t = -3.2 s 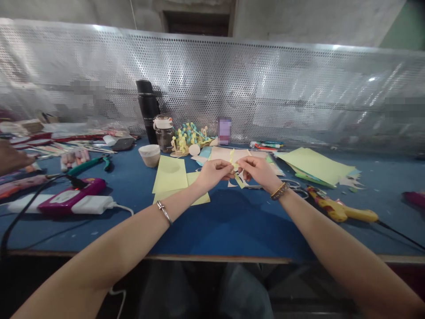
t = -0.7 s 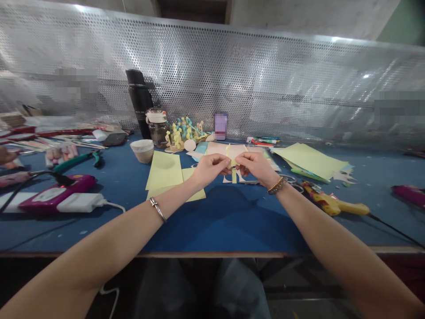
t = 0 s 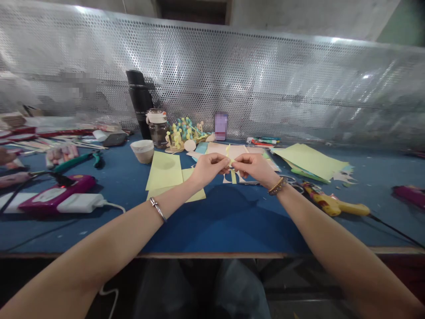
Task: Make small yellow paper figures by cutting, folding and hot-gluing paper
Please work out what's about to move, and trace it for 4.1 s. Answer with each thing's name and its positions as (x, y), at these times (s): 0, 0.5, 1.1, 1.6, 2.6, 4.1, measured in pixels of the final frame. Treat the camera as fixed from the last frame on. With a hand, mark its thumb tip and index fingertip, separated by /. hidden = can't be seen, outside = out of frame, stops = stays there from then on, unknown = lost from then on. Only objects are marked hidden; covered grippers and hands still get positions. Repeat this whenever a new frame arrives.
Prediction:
left hand: (231, 160)/(229, 164) (232, 160)/(230, 163) (231, 161)/(230, 164) (232, 165)/(232, 165) (231, 165)/(231, 158) (230, 158)/(229, 155)

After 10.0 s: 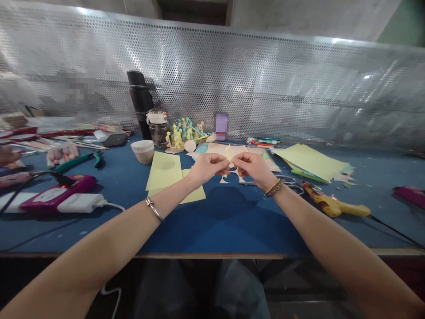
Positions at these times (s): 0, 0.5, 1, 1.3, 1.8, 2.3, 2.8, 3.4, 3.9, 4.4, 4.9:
small yellow paper figure with paper strip: (230, 162) (230, 162) (230, 162) (228, 162) (229, 163) (228, 164) (234, 163) (229, 164) (225, 153) stops
left hand: (231, 162)/(230, 165) (230, 160)/(229, 165) (230, 161)/(230, 165) (227, 157)/(228, 161) (230, 159)/(228, 164) (228, 156)/(225, 161) (230, 156)/(229, 161) (232, 161)/(230, 157) (228, 155)/(224, 159) stops

